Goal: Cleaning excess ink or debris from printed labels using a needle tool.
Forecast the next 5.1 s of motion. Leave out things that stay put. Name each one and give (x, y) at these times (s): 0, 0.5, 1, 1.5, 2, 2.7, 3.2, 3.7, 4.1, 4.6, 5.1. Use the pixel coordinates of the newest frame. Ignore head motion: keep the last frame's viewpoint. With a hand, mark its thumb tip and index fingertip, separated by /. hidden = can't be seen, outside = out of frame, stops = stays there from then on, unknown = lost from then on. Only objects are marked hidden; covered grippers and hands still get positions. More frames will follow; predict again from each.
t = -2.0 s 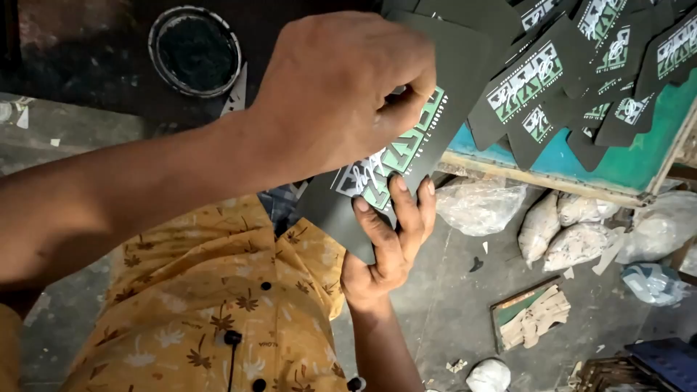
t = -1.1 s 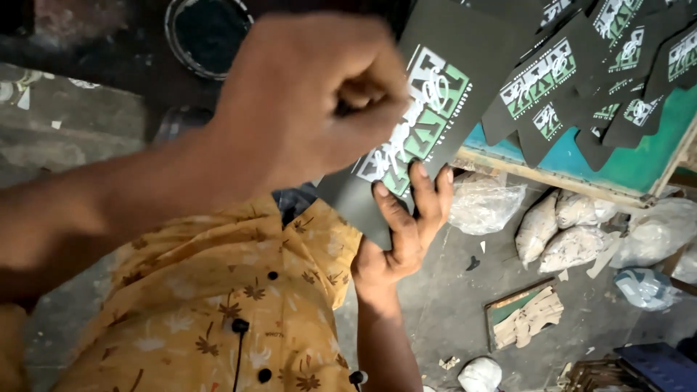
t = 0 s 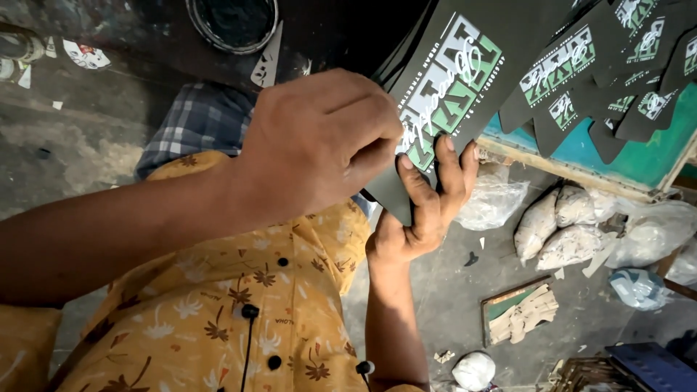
thin metal needle: (400, 133) hidden hidden hidden hidden (408, 116) (413, 116) (414, 117) (416, 119) (415, 118) (408, 97)
dark green printed label: (446, 93) (445, 93) (401, 103) (361, 103) (371, 106) (447, 91) (451, 92) stops
left hand: (391, 131)/(385, 131) (384, 115)/(373, 115) outside (241, 10)/outside (239, 5)/outside (400, 118)/(396, 108) (398, 115)/(396, 113) (397, 115)/(397, 113) (398, 116)/(393, 117) (396, 115)/(392, 116) (401, 104)/(392, 101)
right hand: (397, 196)/(401, 159) (397, 192)/(400, 163) (404, 194)/(404, 168) (398, 189)/(398, 165) (398, 191)/(402, 164) (390, 179)/(402, 160) stops

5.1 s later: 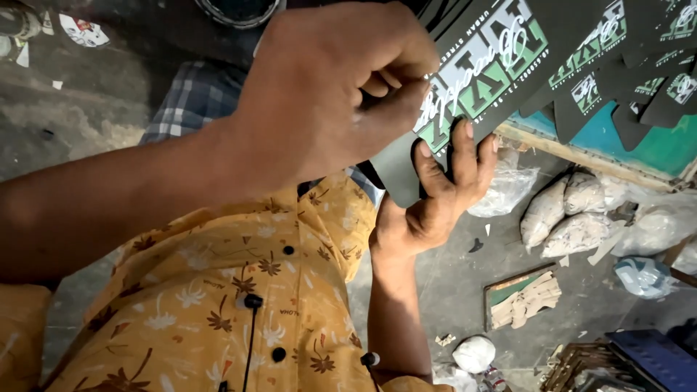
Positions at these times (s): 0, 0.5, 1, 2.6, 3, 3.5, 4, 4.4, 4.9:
thin metal needle: (428, 77) (427, 76) (426, 77) (317, 68) (236, 33) (220, 23) hidden hidden hidden
dark green printed label: (480, 72) (480, 70) (479, 70) hidden (646, 50) stops
dark green printed label: hidden hidden hidden (504, 32) (506, 37) outside hidden hidden hidden
dark green printed label: hidden hidden hidden hidden hidden (485, 48) (467, 76) (458, 74) (401, 79)
left hand: (420, 84)/(410, 81) (419, 79)/(405, 74) (419, 77)/(406, 74) (302, 62)/(295, 45) (230, 38)/(221, 11) (209, 28)/(200, 8) outside outside unknown
right hand: (402, 163)/(415, 149) (399, 162)/(415, 148) (399, 164)/(414, 148) outside (422, 161)/(482, 109) outside (436, 190)/(435, 158) (433, 179)/(427, 157) (378, 202)/(377, 157)

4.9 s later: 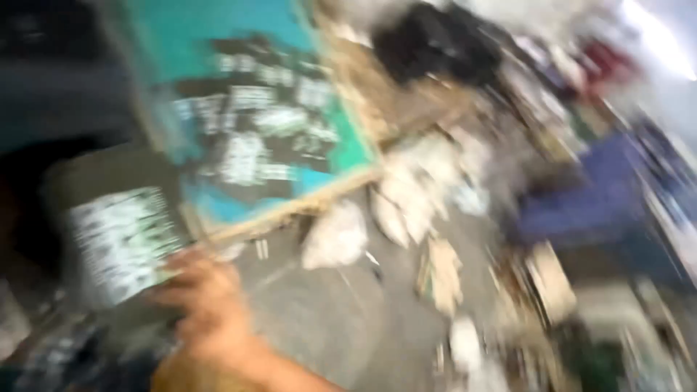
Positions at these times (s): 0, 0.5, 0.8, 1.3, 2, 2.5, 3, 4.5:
thin metal needle: hidden hidden hidden hidden outside (55, 243) (103, 234) (89, 248)
dark green printed label: (125, 242) (86, 254) (163, 178) (147, 208) (136, 211) (155, 217) (175, 210) (171, 213)
right hand: (177, 334)/(158, 302) (127, 340)/(114, 310) (193, 264)/(170, 237) (204, 280)/(170, 272) (198, 290)/(162, 274) (199, 296)/(173, 283) (204, 288)/(183, 284) (201, 291)/(179, 285)

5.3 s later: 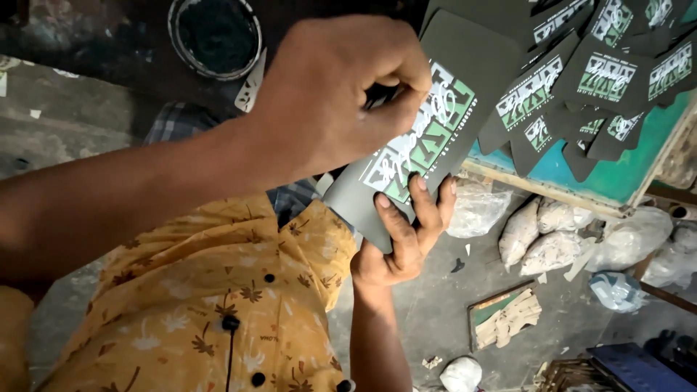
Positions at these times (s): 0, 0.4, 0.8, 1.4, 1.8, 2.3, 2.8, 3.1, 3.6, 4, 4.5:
thin metal needle: (427, 95) (428, 96) (433, 97) (487, 84) (486, 85) (452, 69) (417, 53) (395, 43) hidden hidden hidden
left hand: (420, 99)/(412, 88) (414, 92)/(409, 90) (421, 91)/(416, 88) (468, 82)/(469, 78) (468, 82)/(463, 83) (467, 81)/(462, 83) (462, 80)/(456, 82) (365, 52)/(356, 44) (211, 60)/(206, 49) (223, 59)/(217, 52) (220, 61)/(214, 53)

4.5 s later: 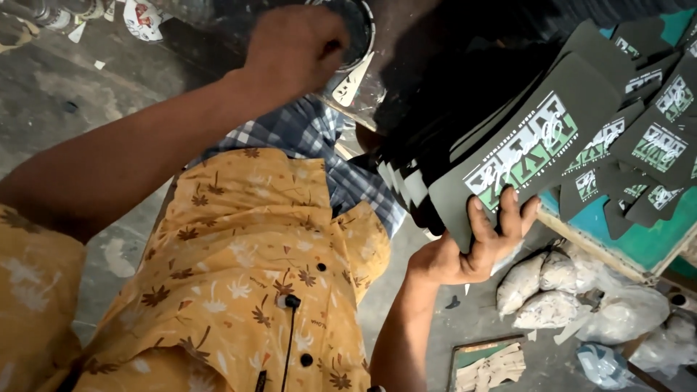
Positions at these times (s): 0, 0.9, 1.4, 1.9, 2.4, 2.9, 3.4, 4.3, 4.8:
thin metal needle: hidden (534, 147) (533, 159) (531, 159) (532, 158) (527, 165) (526, 165) (533, 151) (535, 150)
dark green printed label: (522, 151) (540, 143) stops
left hand: (339, 52)/(339, 44) (531, 146)/(517, 142) (521, 160)/(524, 150) (516, 153)/(522, 150) (517, 154)/(521, 152) (513, 158)/(521, 155) (513, 159)/(515, 159) (519, 146)/(520, 144) (521, 147)/(525, 144)
right hand: (458, 224)/(467, 201) (457, 212)/(478, 180) stops

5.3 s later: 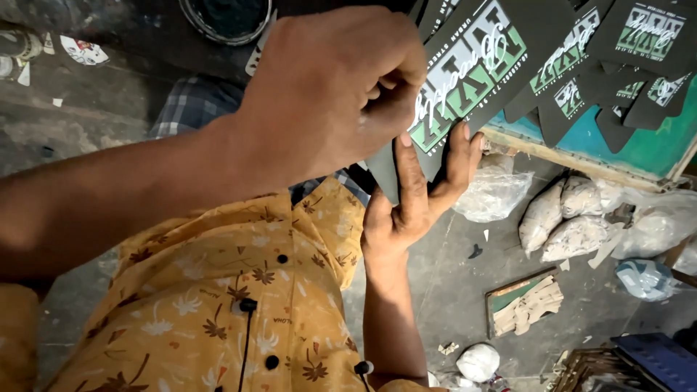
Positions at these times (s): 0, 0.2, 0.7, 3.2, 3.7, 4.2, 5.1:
dark green printed label: (466, 76) (464, 76) (463, 76) hidden hidden outside outside
right hand: (393, 174)/(399, 138) (392, 175)/(397, 137) (392, 175)/(397, 136) (399, 210)/(406, 192) (336, 194)/(338, 179) (277, 218)/(282, 200) (339, 236)/(334, 225)

